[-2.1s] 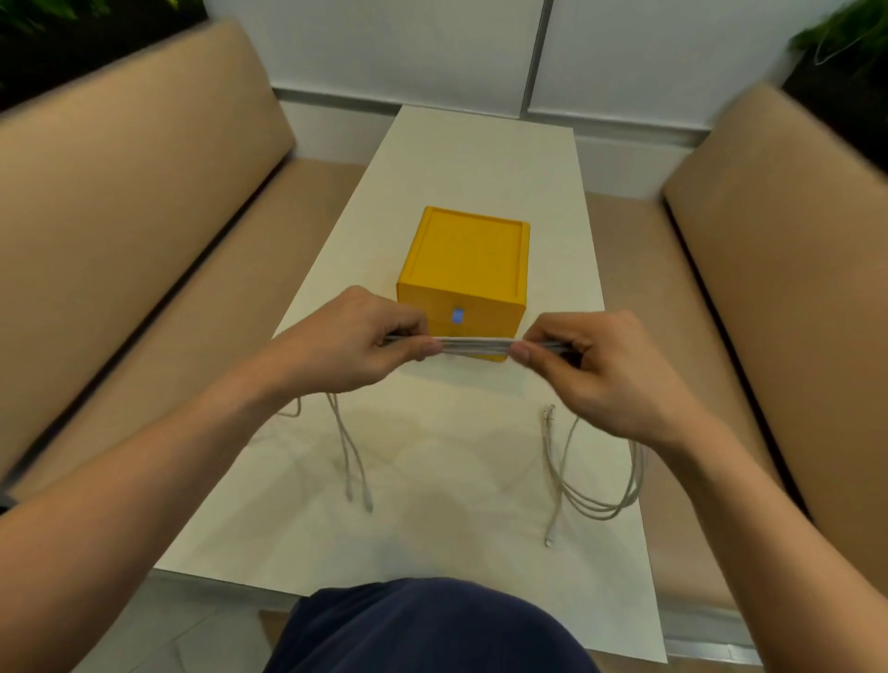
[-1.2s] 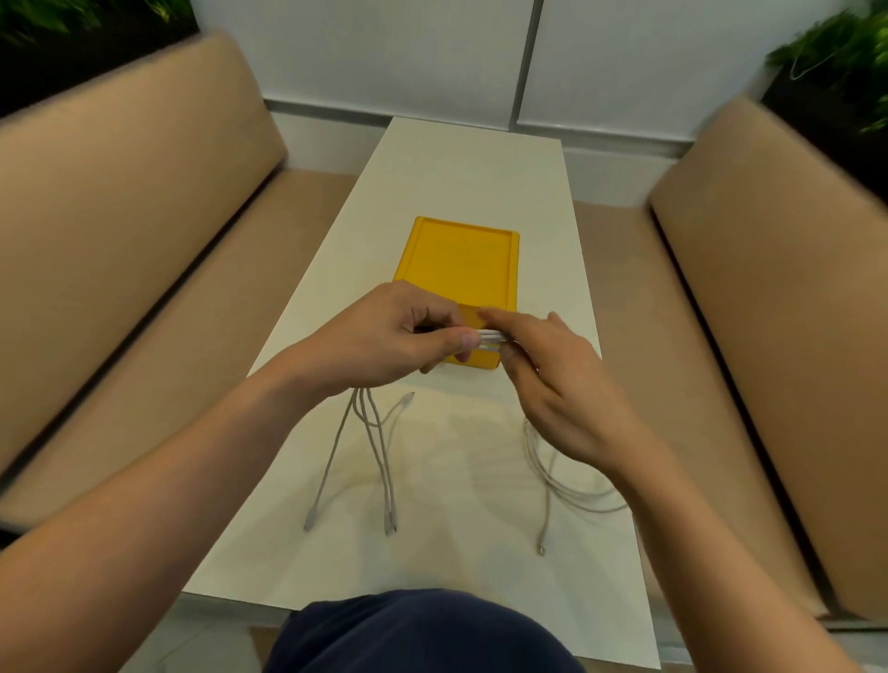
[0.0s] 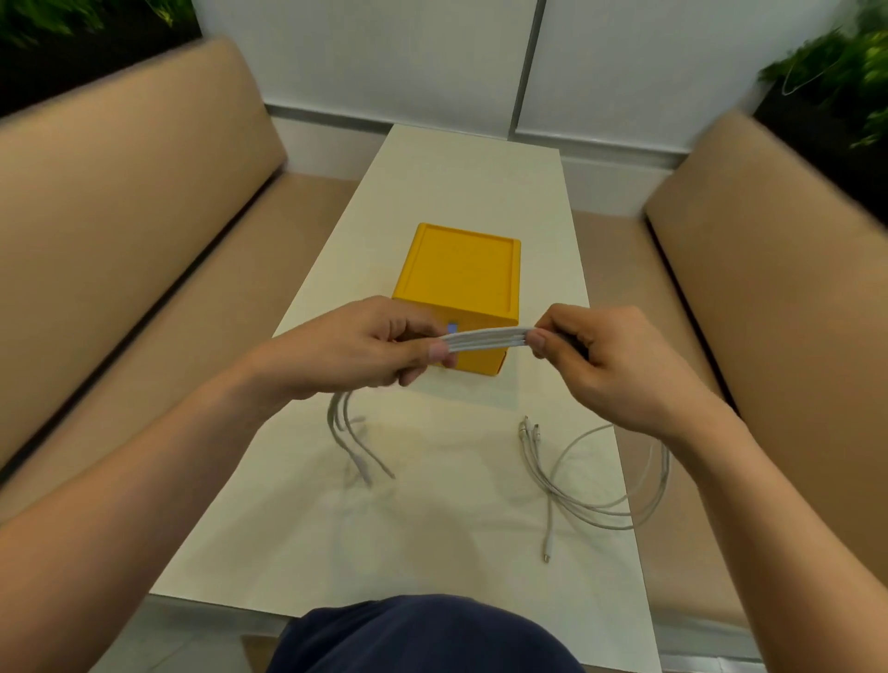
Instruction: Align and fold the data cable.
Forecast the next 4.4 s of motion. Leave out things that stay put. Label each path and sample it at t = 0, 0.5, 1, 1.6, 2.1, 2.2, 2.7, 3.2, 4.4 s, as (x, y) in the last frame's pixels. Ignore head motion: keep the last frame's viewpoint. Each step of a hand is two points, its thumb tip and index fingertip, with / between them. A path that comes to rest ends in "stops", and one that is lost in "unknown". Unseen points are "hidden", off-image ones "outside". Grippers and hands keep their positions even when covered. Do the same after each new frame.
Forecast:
bundle of white data cables: (488, 339) (479, 360) (497, 348) (490, 353) (478, 358) (478, 357) (480, 363) (479, 354) (465, 348)
left hand: (450, 345)/(447, 366) (453, 309)/(447, 334) (468, 338)/(451, 367) (481, 362)/(457, 381) (445, 368)/(439, 387) (449, 355)/(442, 379) (455, 359)/(438, 386) (463, 344)/(451, 374) (424, 363)/(408, 375)
right hand: (531, 333)/(538, 358) (506, 393)/(520, 411) (536, 346)/(512, 342) (509, 340)/(517, 375) (514, 350)/(513, 377) (509, 352)/(512, 381) (516, 346)/(525, 380) (499, 354)/(488, 315) (516, 344)/(531, 373)

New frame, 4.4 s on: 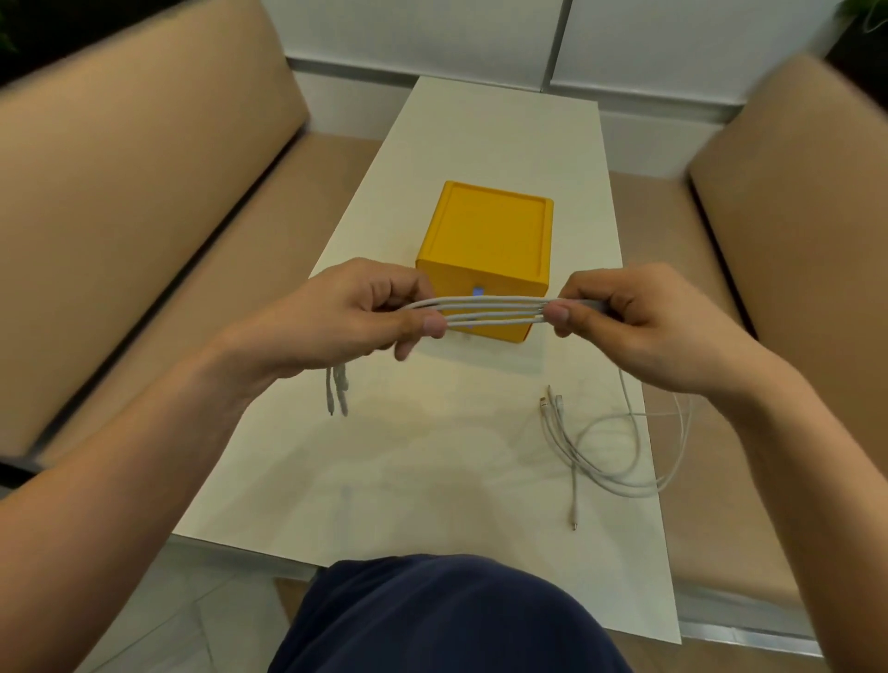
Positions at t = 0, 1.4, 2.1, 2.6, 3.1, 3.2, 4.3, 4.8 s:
left hand: (451, 324)/(433, 336) (487, 304)/(468, 328) (470, 325)/(465, 334) (456, 343)/(454, 355) (456, 319)/(453, 349) (459, 324)/(452, 355) (486, 309)/(473, 336) (462, 343)/(472, 353)
right hand: (549, 306)/(563, 337) (497, 313)/(506, 337) (510, 295)/(519, 324) (516, 301)/(521, 330) (521, 314)/(524, 340) (524, 316)/(521, 339) (506, 330)/(491, 280) (507, 320)/(504, 336)

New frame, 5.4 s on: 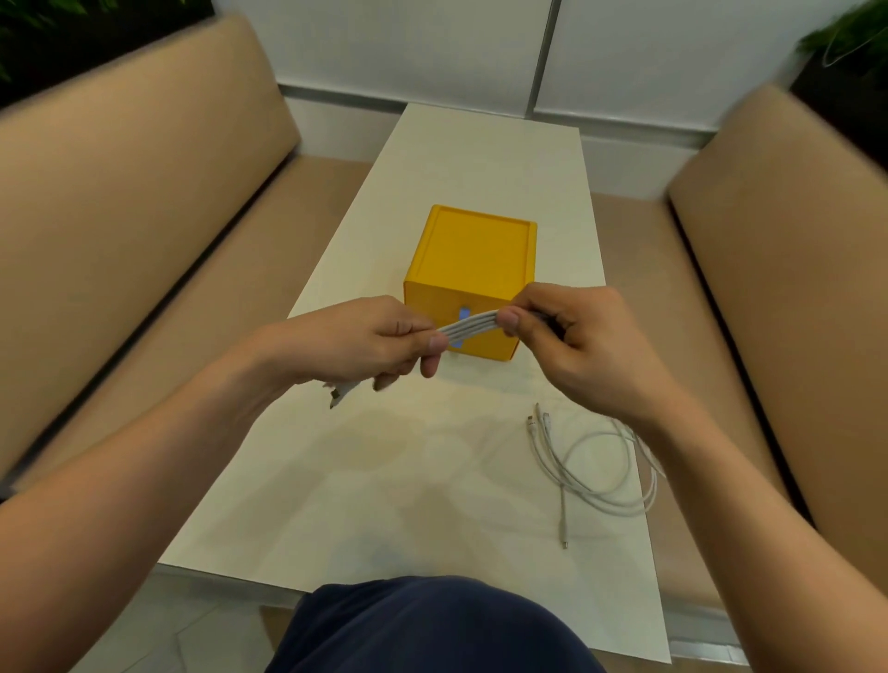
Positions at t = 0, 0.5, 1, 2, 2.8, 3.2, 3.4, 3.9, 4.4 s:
bundle of white data cables: (472, 326) (493, 317) (468, 347) (461, 345) (476, 337) (469, 325) (463, 340) (442, 367) (447, 356)
left hand: (449, 336)/(427, 374) (475, 338)/(444, 371) (456, 342)/(429, 377) (443, 350)/(446, 384) (450, 354)/(448, 367) (447, 339)/(435, 361) (440, 339)/(422, 362) (457, 382)/(443, 386) (407, 369)/(399, 345)
right hand: (506, 306)/(507, 330) (525, 288)/(520, 310) (484, 347)/(477, 287) (482, 335)/(490, 361) (505, 330)/(509, 355) (497, 317)/(503, 342) (496, 339)/(501, 364) (454, 367)/(454, 388) (479, 339)/(473, 363)

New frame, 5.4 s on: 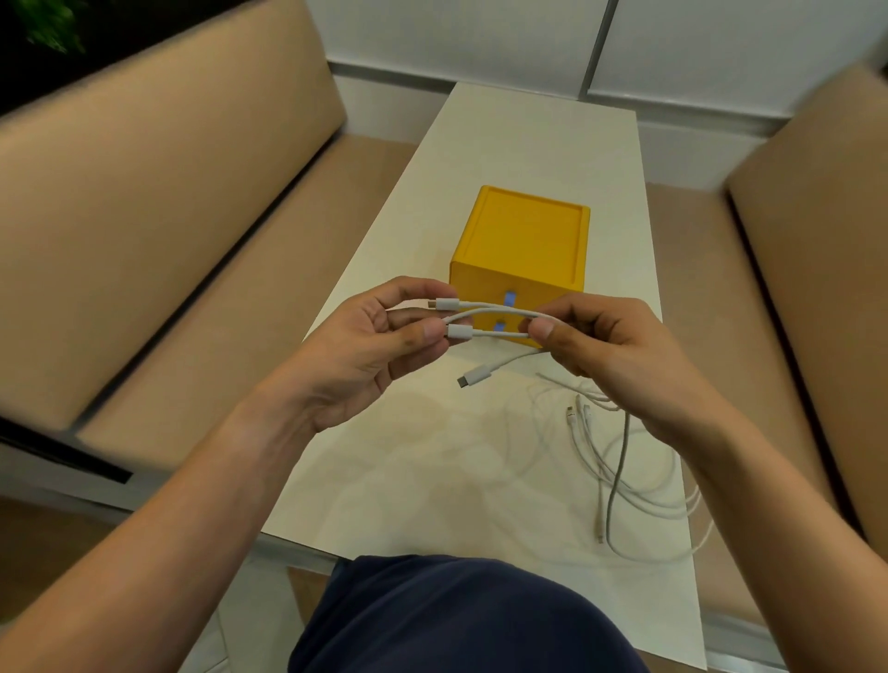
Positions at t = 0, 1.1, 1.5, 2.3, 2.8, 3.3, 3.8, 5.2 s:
bundle of white data cables: (513, 326) (517, 334) (516, 333) (507, 341) (502, 347) (498, 340) (496, 341) (519, 340)
left hand: (438, 325)/(454, 294) (474, 312)/(466, 313) (476, 312)/(475, 313) (478, 336)/(491, 332) (483, 328)/(502, 360) (482, 321)/(489, 346) (482, 321)/(485, 342) (508, 362)/(525, 371)
right hand: (535, 318)/(525, 338) (531, 341)/(516, 335) (527, 341)/(514, 338) (517, 345)/(519, 355) (513, 347)/(516, 358) (515, 324)/(522, 358) (515, 323)/(515, 366) (536, 323)/(549, 346)

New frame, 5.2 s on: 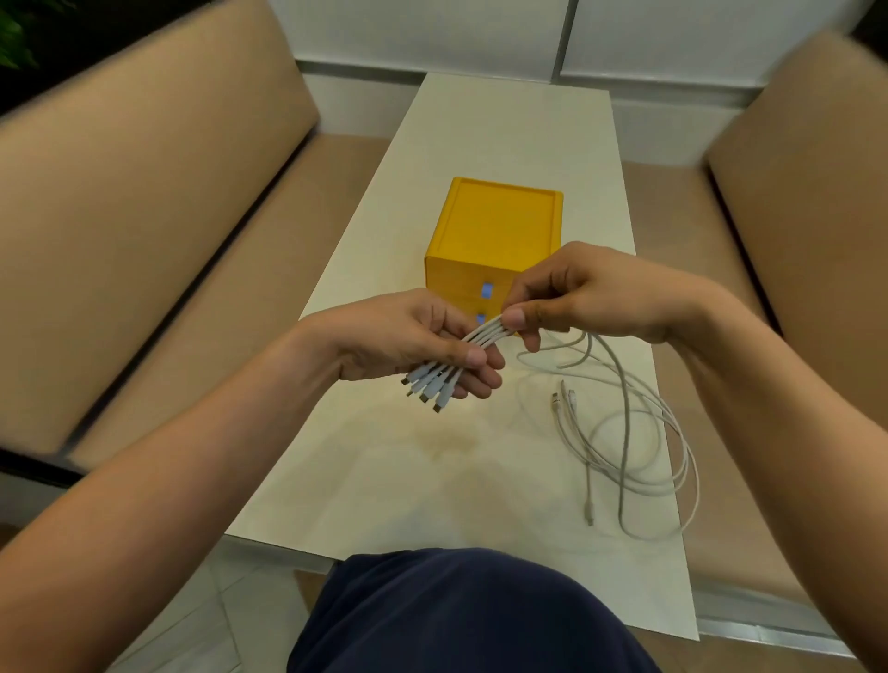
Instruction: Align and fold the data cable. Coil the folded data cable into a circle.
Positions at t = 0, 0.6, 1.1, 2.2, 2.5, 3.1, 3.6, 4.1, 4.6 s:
bundle of white data cables: (488, 333) (495, 332) (478, 328) (486, 330) (472, 307) (511, 348) (469, 300) (475, 275) (509, 305)
left hand: (479, 355)/(497, 363) (489, 343)/(497, 373) (483, 345)/(508, 363) (501, 348)/(521, 391) (485, 327)/(517, 373) (503, 378)/(518, 425) (482, 316)/(517, 368) (493, 295)/(534, 352) (527, 351)/(565, 398)
right hand: (503, 315)/(517, 336) (511, 324)/(516, 343) (486, 307)/(497, 322) (492, 306)/(491, 308) (489, 279)/(467, 276) (539, 321)/(519, 324) (487, 314)/(470, 270) (523, 275)/(516, 243) (553, 267)/(553, 263)

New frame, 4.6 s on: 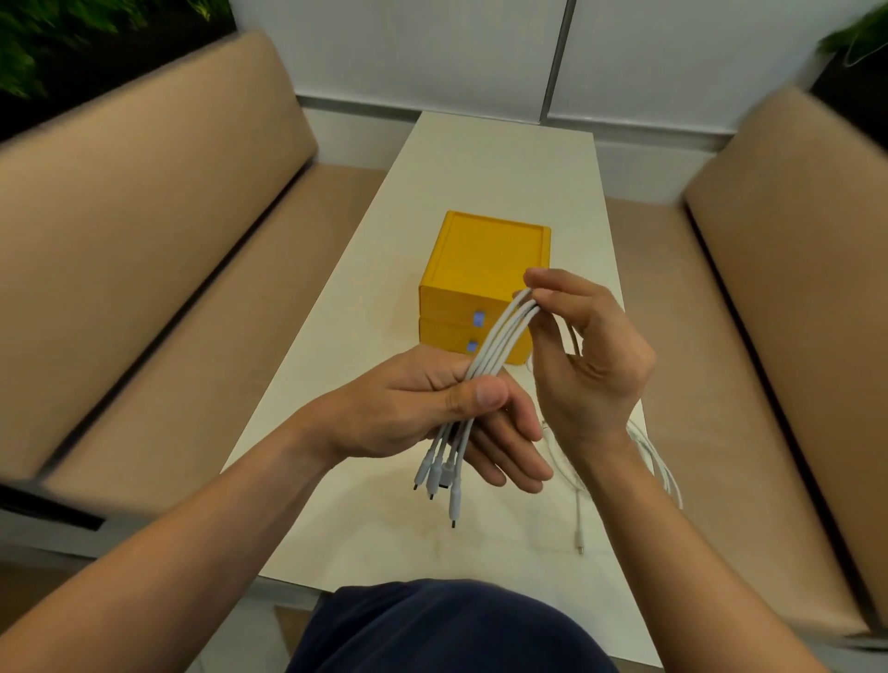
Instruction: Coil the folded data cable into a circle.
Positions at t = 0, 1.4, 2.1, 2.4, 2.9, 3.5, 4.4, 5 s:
bundle of white data cables: (502, 337) (426, 360) (424, 345) (429, 337) (426, 330) (429, 339) (439, 352) (443, 354)
left hand: (519, 381)/(554, 426) (443, 310)/(484, 311) (427, 278)/(459, 263) (452, 280)/(489, 250) (450, 255)/(508, 258) (419, 256)/(459, 240) (436, 278)/(463, 252) (445, 281)/(479, 258)
right hand: (542, 301)/(543, 297) (457, 365)/(444, 375) (466, 348)/(450, 359) (477, 316)/(455, 315) (480, 310)/(464, 302) (449, 336)/(443, 355) (461, 373)/(450, 370) (459, 365)/(456, 370)

